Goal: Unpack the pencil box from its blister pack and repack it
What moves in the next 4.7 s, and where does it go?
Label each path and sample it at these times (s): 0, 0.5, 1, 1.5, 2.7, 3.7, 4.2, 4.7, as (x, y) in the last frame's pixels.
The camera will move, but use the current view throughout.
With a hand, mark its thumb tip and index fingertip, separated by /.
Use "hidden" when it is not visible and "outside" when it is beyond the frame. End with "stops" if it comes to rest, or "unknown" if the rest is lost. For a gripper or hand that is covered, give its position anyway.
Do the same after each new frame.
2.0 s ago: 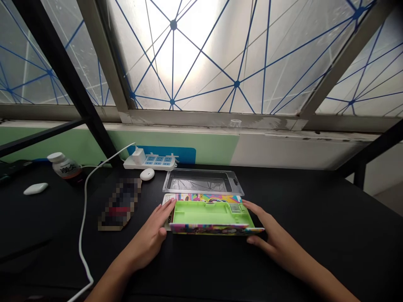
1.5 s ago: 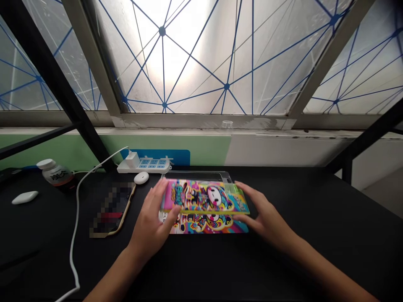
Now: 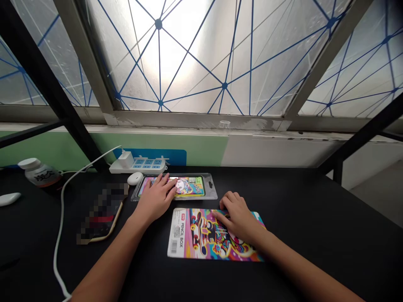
colorful cartoon pencil box: (173, 187) (168, 199) (171, 200) (171, 200) (180, 203) (188, 203) stops
clear plastic blister tray: (176, 187) (170, 199) (174, 200) (175, 200) (176, 204) (191, 202) stops
printed cardboard backing card: (217, 235) (241, 210) (244, 209) (258, 206) (237, 206) (263, 209) (260, 208) (265, 207)
left hand: (176, 188)/(177, 180) (181, 200)/(178, 195) (181, 201)/(181, 188) (182, 201)/(181, 189) (174, 189)/(173, 182) (182, 200)/(181, 185) stops
right hand: (214, 212)/(220, 210) (232, 192)/(244, 201) (224, 191)/(228, 194) (234, 188)/(240, 192) (212, 194)/(215, 190) (242, 197)/(255, 201) (234, 195)/(245, 199) (238, 192)/(247, 196)

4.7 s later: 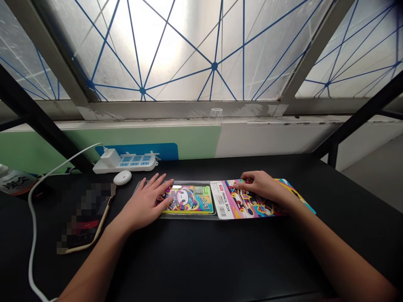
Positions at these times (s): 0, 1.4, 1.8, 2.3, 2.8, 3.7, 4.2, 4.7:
clear plastic blister tray: (180, 200) (185, 201) (187, 201) (182, 201) (181, 203) (156, 203) (143, 202) hidden
printed cardboard backing card: (261, 199) (263, 200) (268, 199) (266, 203) (262, 210) (211, 204) (193, 203) (192, 203)
left hand: (172, 197)/(173, 181) (177, 197)/(177, 181) (180, 199)/(179, 182) (221, 216)/(218, 193) (228, 221)/(223, 190) (171, 185)/(171, 168) (121, 165)/(145, 161) (165, 185)/(163, 181)
right hand: (233, 184)/(242, 187) (234, 186)/(243, 185) (241, 186)/(248, 187) (227, 193)/(229, 187) (218, 193)/(220, 187) (173, 190)/(176, 184) (168, 196)/(174, 183) (198, 195)/(204, 188)

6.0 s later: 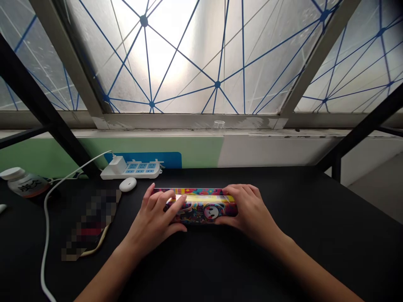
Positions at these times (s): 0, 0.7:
printed cardboard backing card: (200, 193) (202, 206)
right hand: (217, 217)/(223, 194) (193, 234)/(184, 208)

